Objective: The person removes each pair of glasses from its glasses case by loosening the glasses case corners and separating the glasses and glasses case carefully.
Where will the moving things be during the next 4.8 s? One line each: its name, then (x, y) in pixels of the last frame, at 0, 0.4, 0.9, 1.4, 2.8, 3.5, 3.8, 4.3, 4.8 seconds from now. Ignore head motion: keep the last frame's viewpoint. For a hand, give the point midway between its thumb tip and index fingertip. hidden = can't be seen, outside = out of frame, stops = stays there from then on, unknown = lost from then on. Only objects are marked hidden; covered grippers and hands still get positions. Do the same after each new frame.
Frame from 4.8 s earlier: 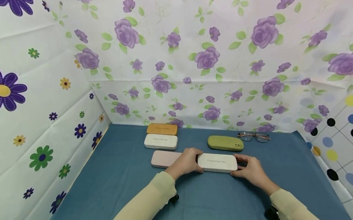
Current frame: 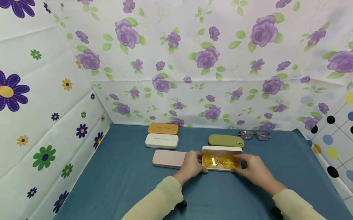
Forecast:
yellow-tinted glasses: (221, 162) (220, 161) (219, 161) (219, 162) (219, 163) (220, 163) (222, 161) (231, 144) (249, 134)
right hand: (228, 162) (222, 160) (216, 158) (216, 161) (217, 160) (218, 160) (220, 158) (232, 142) (247, 133)

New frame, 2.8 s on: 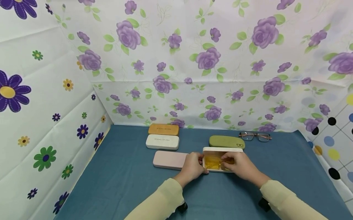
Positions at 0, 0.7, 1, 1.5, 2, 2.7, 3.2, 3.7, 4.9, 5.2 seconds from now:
yellow-tinted glasses: (220, 164) (221, 164) (223, 163) (232, 145) (250, 135) (261, 138) (263, 145) (261, 145) stops
right hand: (218, 161) (219, 161) (221, 159) (233, 143) (248, 134) (259, 137) (261, 142) (257, 142) stops

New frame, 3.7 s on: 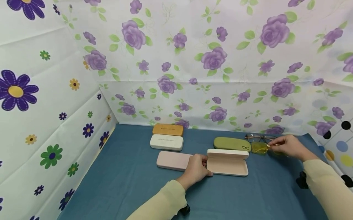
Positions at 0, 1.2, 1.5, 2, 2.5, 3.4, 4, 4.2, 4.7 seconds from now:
left hand: (208, 165) (208, 165) (208, 165) (208, 165) (208, 164) (208, 165) (208, 164) (209, 164) (208, 147)
right hand: (264, 145) (262, 145) (262, 145) (263, 145) (263, 140) (247, 150) (241, 151) stops

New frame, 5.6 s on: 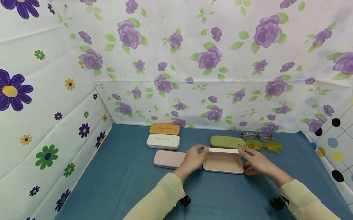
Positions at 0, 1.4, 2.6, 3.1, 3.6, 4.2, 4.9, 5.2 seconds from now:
left hand: (205, 147) (205, 147) (205, 150) (205, 151) (205, 152) (204, 153) (204, 159) (204, 161)
right hand: (235, 149) (236, 150) (236, 152) (236, 153) (236, 154) (236, 155) (235, 159) (235, 162)

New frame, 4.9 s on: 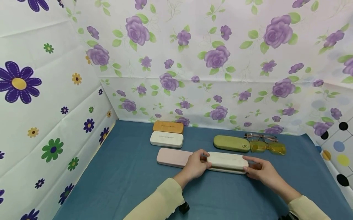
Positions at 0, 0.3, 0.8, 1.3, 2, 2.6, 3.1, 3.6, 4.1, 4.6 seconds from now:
white glasses case: (227, 163) (228, 163) (227, 163) (227, 163) (234, 158) stops
left hand: (208, 158) (208, 161) (208, 159) (209, 159) (215, 153) (217, 153) (216, 152) (216, 152) (213, 150) (191, 138)
right hand: (239, 160) (239, 162) (238, 162) (239, 162) (245, 157) (246, 156) (245, 156) (245, 155) (247, 156) (226, 149)

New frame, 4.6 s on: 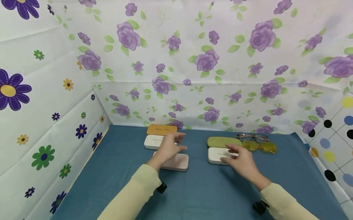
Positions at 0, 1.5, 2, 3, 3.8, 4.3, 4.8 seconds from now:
pink glasses case: (171, 161) (170, 161) (170, 161) (192, 164) (209, 172) stops
left hand: (184, 140) (156, 156) (157, 160) (175, 164) (191, 171) stops
right hand: (219, 150) (180, 160) (179, 162) (202, 165) (220, 174) stops

